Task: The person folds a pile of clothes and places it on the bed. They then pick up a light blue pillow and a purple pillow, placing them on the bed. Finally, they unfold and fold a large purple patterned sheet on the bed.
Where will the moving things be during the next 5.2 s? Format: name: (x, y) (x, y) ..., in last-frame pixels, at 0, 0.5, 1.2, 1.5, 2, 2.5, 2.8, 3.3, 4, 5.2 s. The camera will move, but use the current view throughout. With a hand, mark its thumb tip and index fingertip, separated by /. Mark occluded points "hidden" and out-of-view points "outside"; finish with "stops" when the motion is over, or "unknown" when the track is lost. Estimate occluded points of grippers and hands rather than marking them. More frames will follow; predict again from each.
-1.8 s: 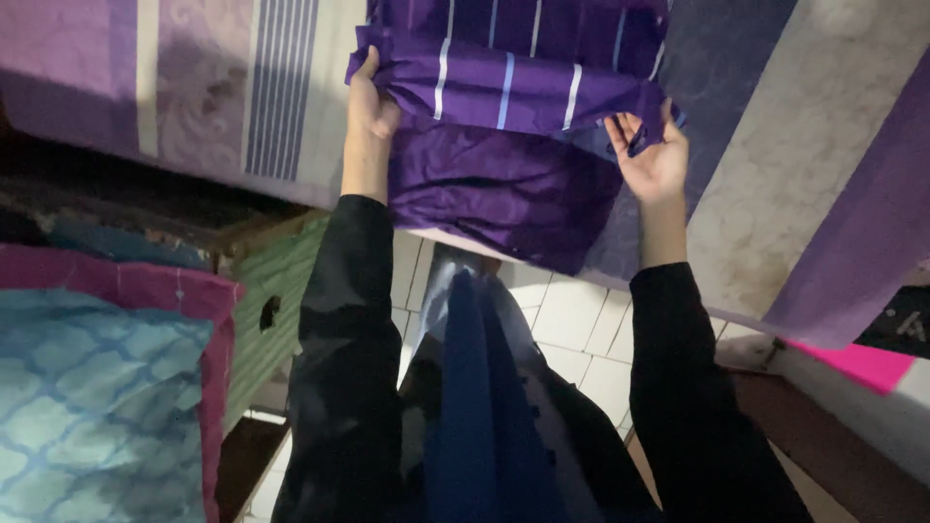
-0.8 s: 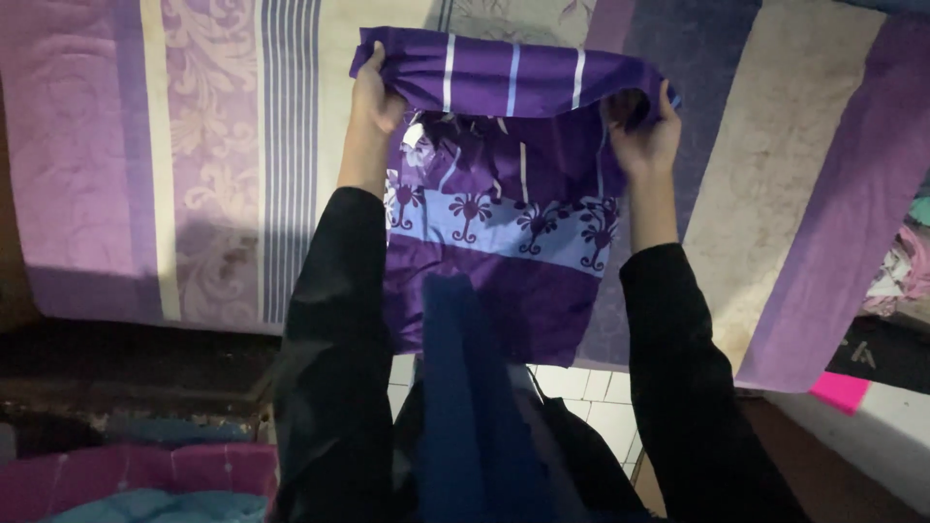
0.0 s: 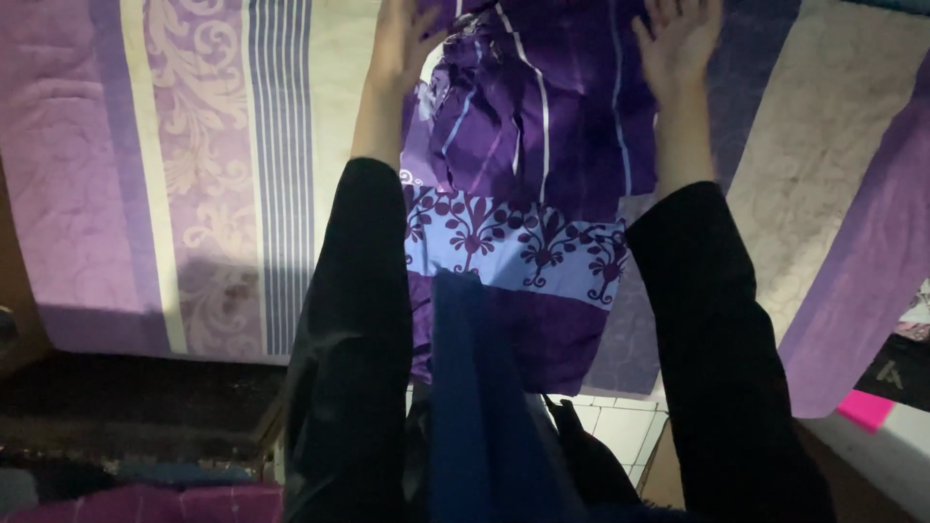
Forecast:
purple patterned bed sheet: (523, 160) (507, 163) (491, 179) (487, 187) (481, 181) (475, 183) (475, 187) (475, 190) (472, 187) (458, 300)
left hand: outside (376, 105)/(382, 103) (393, 242)/(364, 225) (396, 242)/(372, 230) (396, 226)/(381, 223) (413, 185)/(387, 178) (450, 226)/(440, 200) (470, 281)/(485, 261) (437, 169)/(407, 157) (522, 300)/(514, 277)
right hand: outside (610, 101)/(601, 94) (500, 232)/(512, 211) (496, 247)/(500, 213) (490, 194)/(490, 185) (468, 192)/(456, 150) (466, 190)/(443, 140) (480, 161)/(482, 151) (495, 235)/(490, 225) (528, 325)/(570, 271)

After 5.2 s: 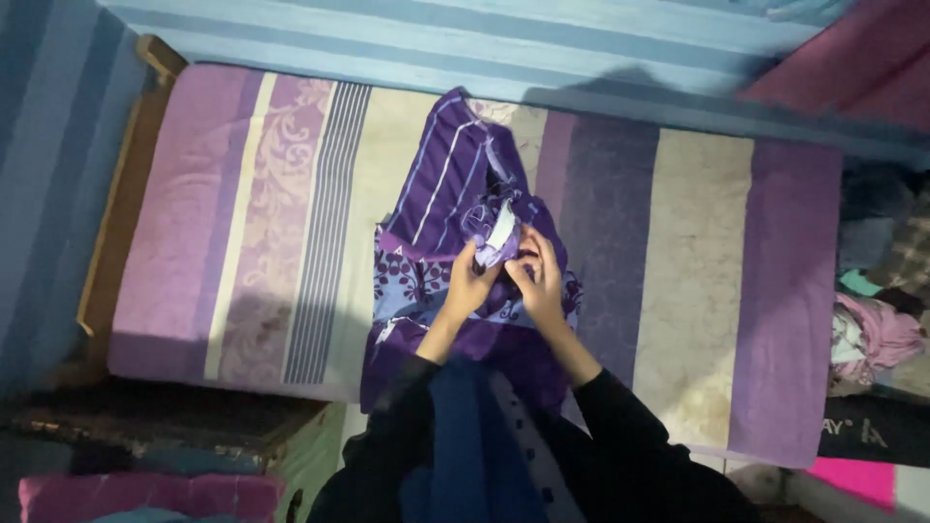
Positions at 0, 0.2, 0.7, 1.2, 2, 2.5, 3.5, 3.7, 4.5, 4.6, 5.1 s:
purple patterned bed sheet: (468, 240) (475, 252) (468, 288) (468, 288) (482, 281) (496, 283) (513, 288) (512, 286) (534, 302) (534, 304) (522, 297)
left hand: (506, 260)/(499, 241) (521, 278)/(515, 255) (479, 264)/(480, 272) (536, 322)/(525, 324) (472, 301)/(473, 290) (455, 277)/(457, 272) (336, 253)/(332, 244) (346, 253)/(342, 246) (442, 268)/(425, 255) (453, 279)/(447, 266) (486, 300)/(487, 291)
right hand: (508, 263)/(529, 229) (505, 264)/(534, 222) (532, 267)/(534, 241) (521, 284)/(535, 269) (568, 281)/(564, 268) (597, 278)/(603, 266) (758, 329)/(765, 322) (736, 323)/(749, 320) (505, 337)/(505, 311) (489, 336)/(491, 314) (496, 320)/(505, 304)

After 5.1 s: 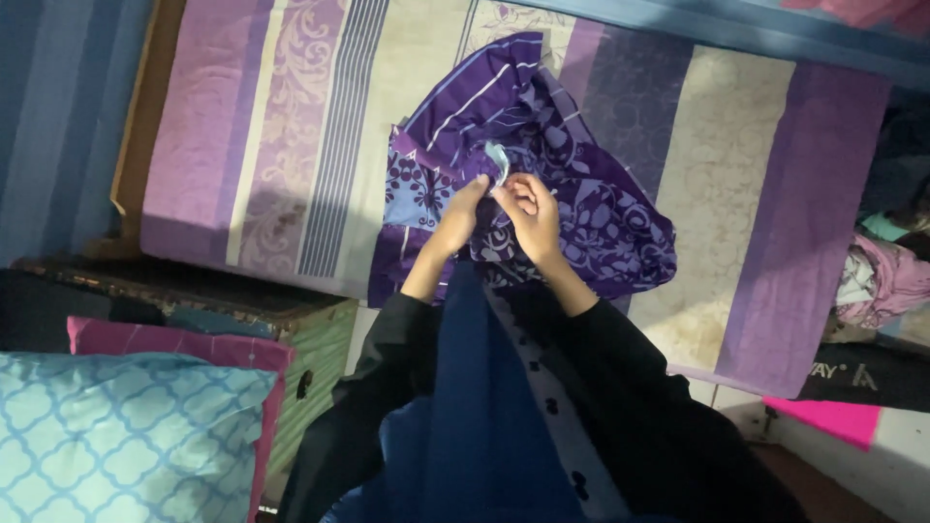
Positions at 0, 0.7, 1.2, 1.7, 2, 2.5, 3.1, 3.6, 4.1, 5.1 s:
purple patterned bed sheet: (523, 174) (517, 182) (513, 185) (530, 190) (544, 190) (522, 190) (506, 184) (512, 193) (517, 195) (523, 200)
left hand: (488, 174)/(491, 174) (464, 173)/(478, 176) (455, 172)/(447, 153) (395, 154)/(394, 140) (386, 145)/(387, 135) (470, 184)/(472, 174) (531, 277)/(544, 248) (545, 296)/(564, 267) (532, 281)/(552, 262) (449, 222)/(456, 218)
right hand: (495, 191)/(506, 179) (565, 174)/(557, 170) (534, 216)/(543, 203) (774, 203)/(779, 200) (831, 231)/(836, 229) (587, 235)/(586, 236) (544, 175)/(552, 166) (668, 174)/(657, 162) (731, 174)/(738, 157) (802, 163)/(790, 139)

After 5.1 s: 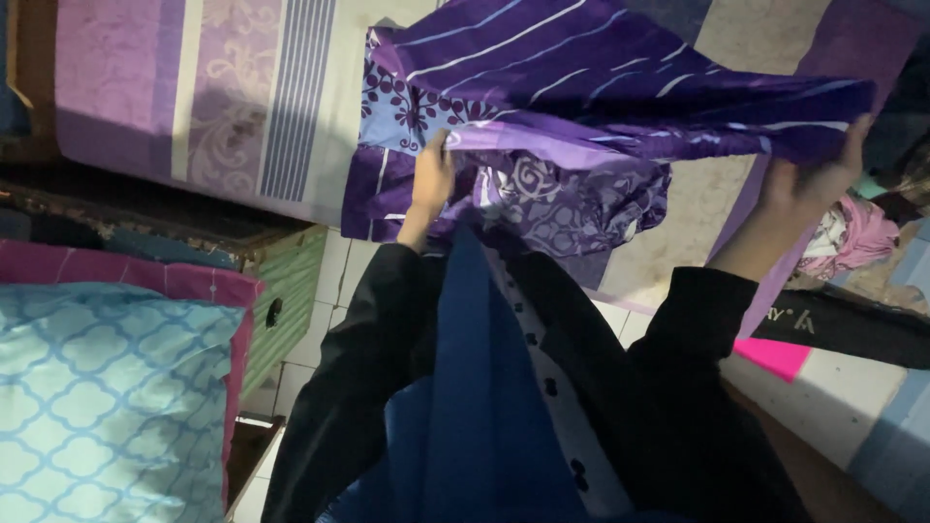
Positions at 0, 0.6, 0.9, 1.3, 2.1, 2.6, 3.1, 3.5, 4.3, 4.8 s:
purple patterned bed sheet: (538, 131) (537, 125) (535, 124) (521, 124) (504, 121) (523, 99) (524, 65) (511, 111) (501, 132) (495, 149)
left hand: (447, 148)/(456, 144) (495, 89)/(514, 81) (506, 71)/(517, 64) (538, 94)/(545, 77) (466, 156)/(473, 135) (381, 70)/(360, 12) (361, 10)/outside (447, 158)/(439, 123) (470, 241)/(483, 214) (441, 248)/(455, 227)
right hand: (864, 119)/(853, 86) (736, 136)/(748, 121) (706, 138)/(715, 128) (630, 131)/(699, 85) (613, 105)/(627, 96) (772, 27)/outside outside (672, 137)/(672, 125) (508, 238)/(512, 189) (499, 274)/(500, 247)

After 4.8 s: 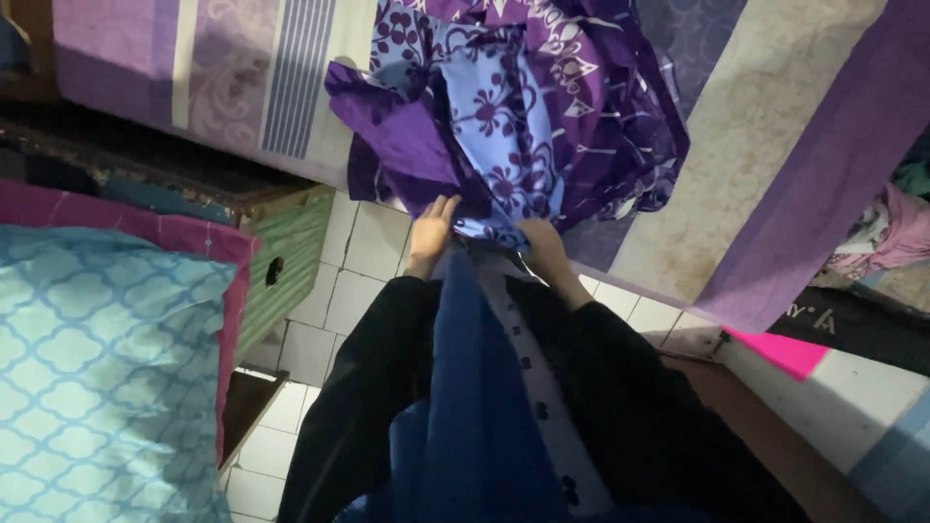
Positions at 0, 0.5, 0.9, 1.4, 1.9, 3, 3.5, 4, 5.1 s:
purple patterned bed sheet: (511, 113) (512, 135) (514, 146) (504, 149) (506, 149) (503, 148) (504, 134) (513, 128) (525, 128)
left hand: (447, 218)/(463, 197) (437, 212)/(450, 183) (446, 223)/(460, 200) (419, 239)/(394, 206) (429, 249)/(442, 237) (512, 179)/(513, 196) (527, 296)/(513, 299) (485, 172)/(468, 166) (534, 206)/(553, 187)
right hand: (506, 249)/(509, 220) (518, 285)/(522, 261) (543, 292)/(545, 261) (566, 264)/(562, 251) (606, 272)/(619, 249) (538, 304)/(531, 274) (529, 161)/(548, 172) (531, 221)/(533, 218) (562, 153)/(560, 155)

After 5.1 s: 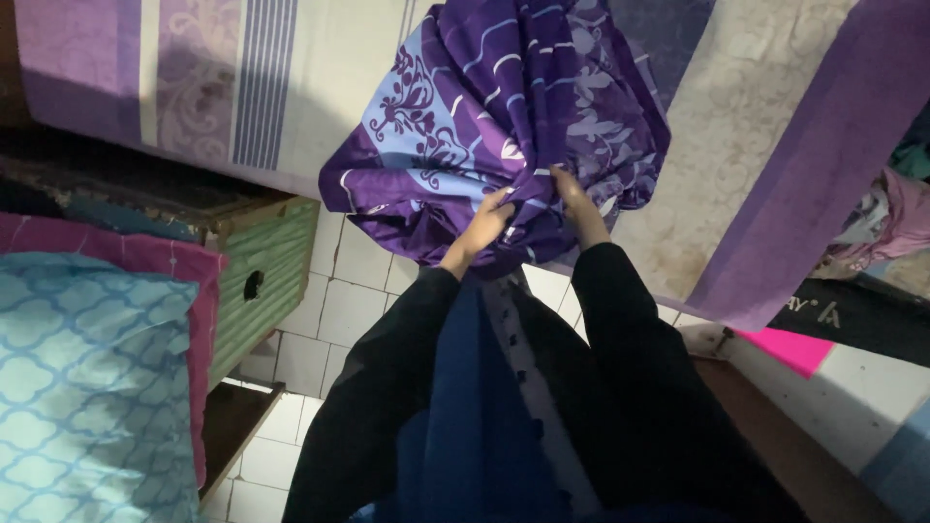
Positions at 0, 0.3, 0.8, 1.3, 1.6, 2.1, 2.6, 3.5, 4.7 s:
purple patterned bed sheet: (501, 131) (497, 124) (614, 144) (567, 156) (561, 164) (615, 154) (568, 161) (524, 157) (566, 185)
left hand: (513, 210)/(531, 190) (528, 186)/(528, 164) (506, 237)/(498, 203) (463, 208)/(473, 190) (428, 170)/(437, 164) (408, 95)/(419, 80) (461, 192)/(472, 153) (492, 240)/(496, 242) (597, 297)/(599, 268)
right hand: (541, 154)/(541, 157) (630, 184)/(620, 181) (886, 179)/(900, 149) (727, 255)/(729, 256) (731, 242)/(736, 240) (871, 218)/(898, 218) (615, 265)/(645, 266) (590, 256)/(604, 253) (595, 323)/(586, 321)

